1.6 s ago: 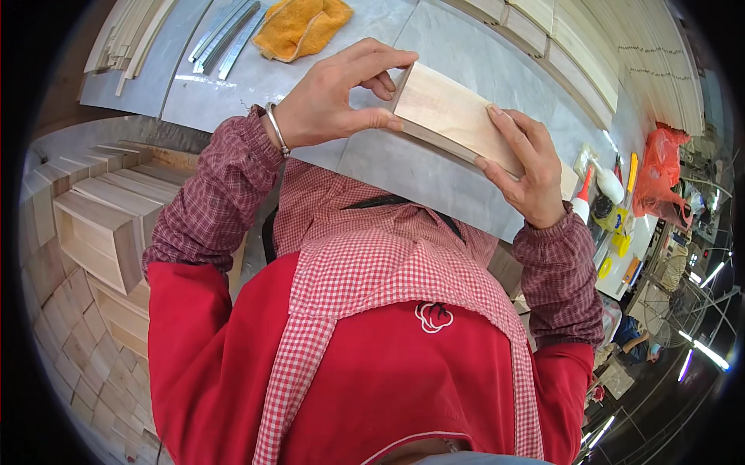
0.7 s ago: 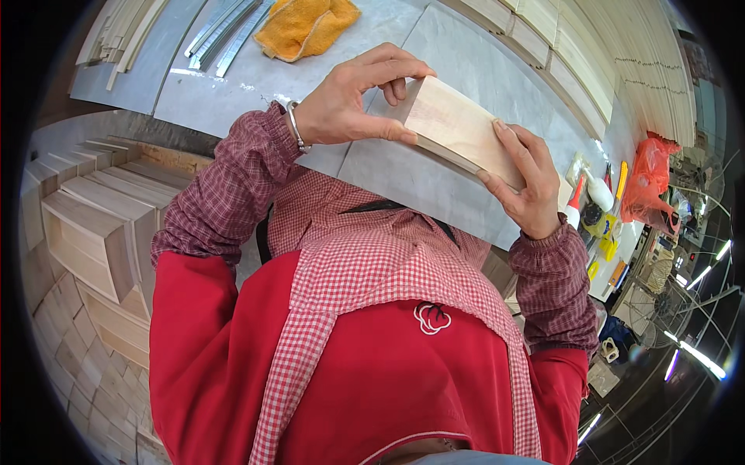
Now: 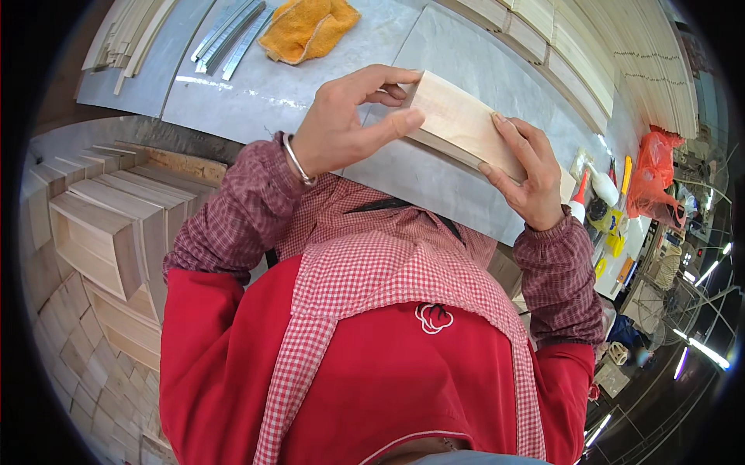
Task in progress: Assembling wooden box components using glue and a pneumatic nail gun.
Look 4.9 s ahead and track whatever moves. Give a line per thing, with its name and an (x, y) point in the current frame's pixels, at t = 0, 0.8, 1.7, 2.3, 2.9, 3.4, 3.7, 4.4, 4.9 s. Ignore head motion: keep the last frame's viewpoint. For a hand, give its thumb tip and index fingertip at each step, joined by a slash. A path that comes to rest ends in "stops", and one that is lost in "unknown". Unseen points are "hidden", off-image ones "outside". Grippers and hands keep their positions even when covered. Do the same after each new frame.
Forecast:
rectangular wooden box frame: (475, 129) (463, 134) (468, 137) (475, 129) (468, 131) (474, 135) (482, 108) (474, 105) (523, 131)
yellow-green pneumatic nail gun: (601, 219) (608, 247) (631, 258) (597, 153) (576, 126) (582, 131) (587, 181) (566, 185) (648, 250)
left hand: (419, 125)/(421, 84) (369, 72)/(368, 63) (375, 75)/(371, 76) (432, 107)/(429, 103) (445, 113)/(442, 112) (448, 110)/(444, 109) (448, 101)/(443, 96) (452, 105)/(447, 100) (469, 39)/(468, 40)
right hand: (485, 167)/(497, 120) (580, 233)/(596, 230) (601, 267)/(600, 261) (577, 217)/(578, 189) (562, 206)/(562, 173) (566, 217)/(567, 180) (561, 251)/(567, 235) (544, 259)/(553, 239) (635, 264)/(635, 266)

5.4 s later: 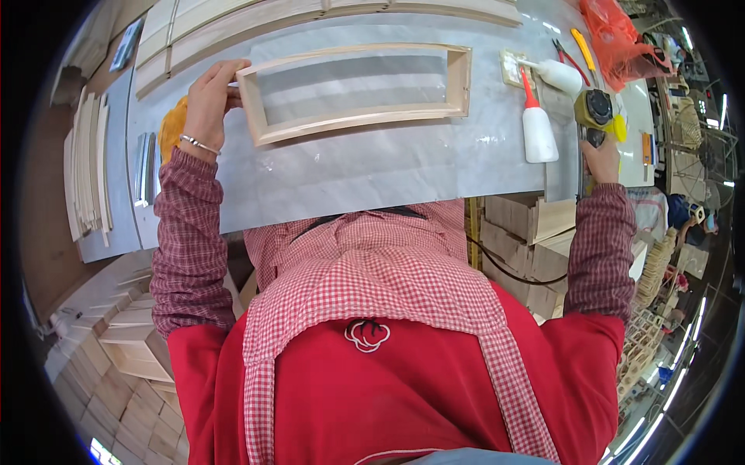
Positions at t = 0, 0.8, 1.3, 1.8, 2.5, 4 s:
rectangular wooden box frame: (359, 90) (356, 77) (319, 47) (326, 60) (350, 115) (334, 123)
yellow-green pneumatic nail gun: (595, 121) (567, 118) stops
white glue bottle with red nozzle: (538, 130) (538, 130) (544, 129) (544, 131) (608, 122) (296, 120)
left hand: (238, 64)/(250, 66) (246, 87)/(247, 91) (229, 95)/(235, 102) (234, 109)/(241, 116) (250, 110)/(244, 98) (285, 177)/(271, 148)
right hand: (584, 140)/(593, 142) (556, 136)/(579, 131) (542, 129)/(553, 122) (531, 135)/(545, 128) (614, 128)/(612, 116) (379, 77)/(391, 46)

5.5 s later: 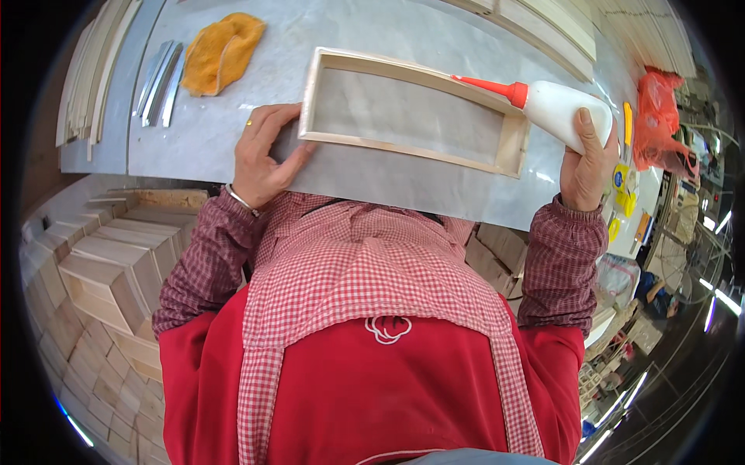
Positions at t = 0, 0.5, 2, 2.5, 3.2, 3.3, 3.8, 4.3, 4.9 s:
rectangular wooden box frame: (419, 113) (412, 116) (414, 109) (401, 101) (416, 106) (415, 108) (409, 110) (402, 111) (388, 99)
white glue bottle with red nozzle: (559, 112) (597, 160) (558, 204) (436, 140) (543, 200) (556, 211) (581, 234) (595, 194) (571, 192)
left hand: (308, 146)/(302, 110) (303, 144)/(294, 112) (307, 138)/(297, 107) (318, 138)/(309, 104) (311, 138)/(301, 105) (309, 138)/(299, 107) (300, 136)/(288, 106) (296, 140)/(284, 111) (283, 131)/(272, 102)
right hand: (582, 111)/(591, 99) (612, 161)/(619, 154) (575, 208)/(586, 187) (465, 135)/(500, 92) (563, 199)/(584, 175) (572, 210)/(592, 190) (592, 235)/(607, 225) (599, 197)/(605, 204) (591, 322)/(585, 339)

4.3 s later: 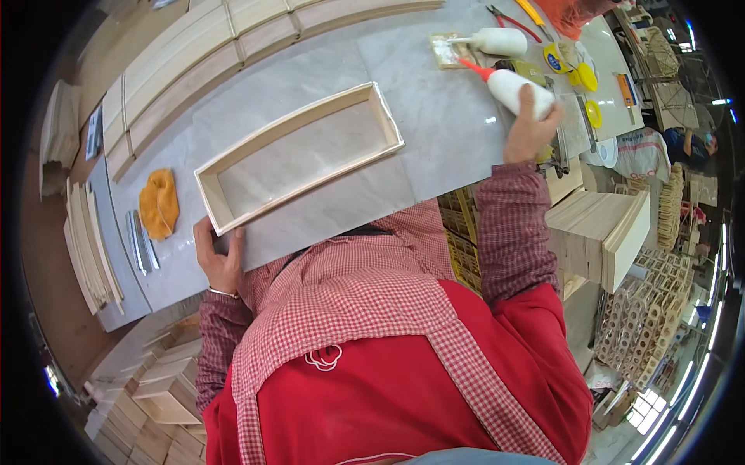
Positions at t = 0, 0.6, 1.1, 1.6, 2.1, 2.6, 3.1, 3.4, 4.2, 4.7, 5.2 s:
rectangular wooden box frame: (300, 157) (291, 154) (291, 153) (344, 121) stops
white glue bottle with red nozzle: (516, 92) (492, 109) stops
thin flat wooden panel: hidden (632, 225) (638, 230) (376, 143) (319, 181) (314, 159) (323, 127) (326, 132) (330, 131) (333, 128) (327, 126)
left hand: (238, 230)/(219, 215) (230, 228)/(212, 212) (232, 229)/(213, 211) (256, 252)/(220, 179) (296, 250)/(282, 162) (330, 221)/(327, 133) unknown
right hand: (528, 92)/(545, 94) (631, 218)/(637, 238) (633, 224)/(639, 238) (434, 213)/(430, 157) (411, 175)/(411, 136) (398, 148)/(379, 133) (411, 148)/(401, 134) (405, 157)/(403, 141) (406, 158)/(402, 145) (395, 132)/(392, 109) (378, 128)/(378, 95)

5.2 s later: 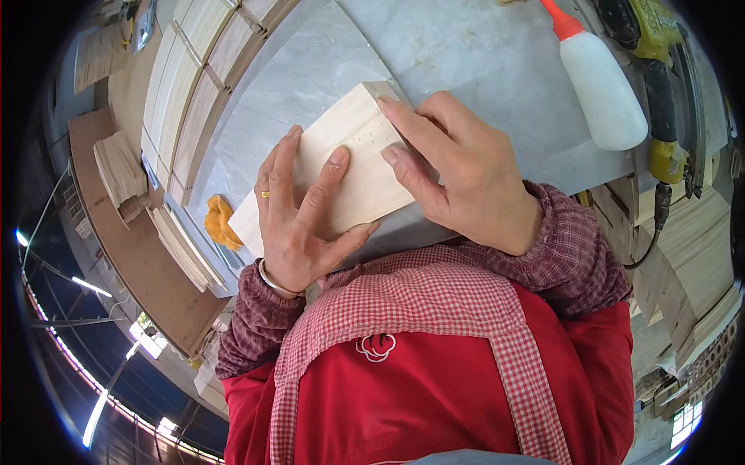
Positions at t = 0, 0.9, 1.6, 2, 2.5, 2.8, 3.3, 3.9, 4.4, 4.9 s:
yellow-green pneumatic nail gun: (658, 84) (658, 84) (658, 84) (658, 84) (658, 84) (659, 65) (663, 44) (526, 161) (482, 97) (482, 90)
thin flat wooden panel: (329, 169) (332, 172) (335, 187) (338, 183) (329, 189) (327, 191) (327, 180) stops
left hand: (374, 224)/(348, 154) (380, 217)/(353, 147) (378, 216)/(353, 156) (375, 208)/(350, 151) (385, 199)/(352, 143) (398, 195)/(354, 136) (398, 181)/(361, 131) (396, 180)/(364, 134) unknown
right hand: (406, 148)/(387, 104) (415, 147)/(397, 113) (434, 191)/(414, 160) (449, 192)/(429, 163) (677, 120)/(694, 94) (650, 92)/(675, 62) (664, 81)/(682, 53) (571, 229)/(599, 170) (540, 176)/(546, 113) (551, 171)/(556, 105)

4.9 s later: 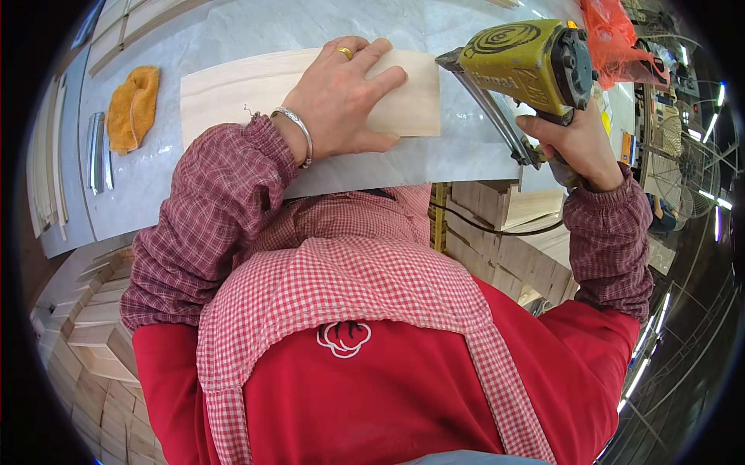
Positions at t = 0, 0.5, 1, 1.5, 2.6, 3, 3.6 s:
rectangular wooden box frame: hidden hidden hidden hidden (361, 125) (383, 126) hidden
yellow-green pneumatic nail gun: (526, 81) (525, 112) (525, 159) (520, 172) (510, 163) (527, 156) (530, 100)
thin flat wooden panel: (317, 93) (315, 93) (315, 94) hidden (346, 88) (384, 85) (381, 99)
right hand: (528, 125)/(531, 105) (524, 160)/(527, 127) (517, 208)/(523, 173) (508, 216)/(513, 197) (501, 222)/(506, 190) (519, 224)/(519, 186) (525, 161)/(527, 145)

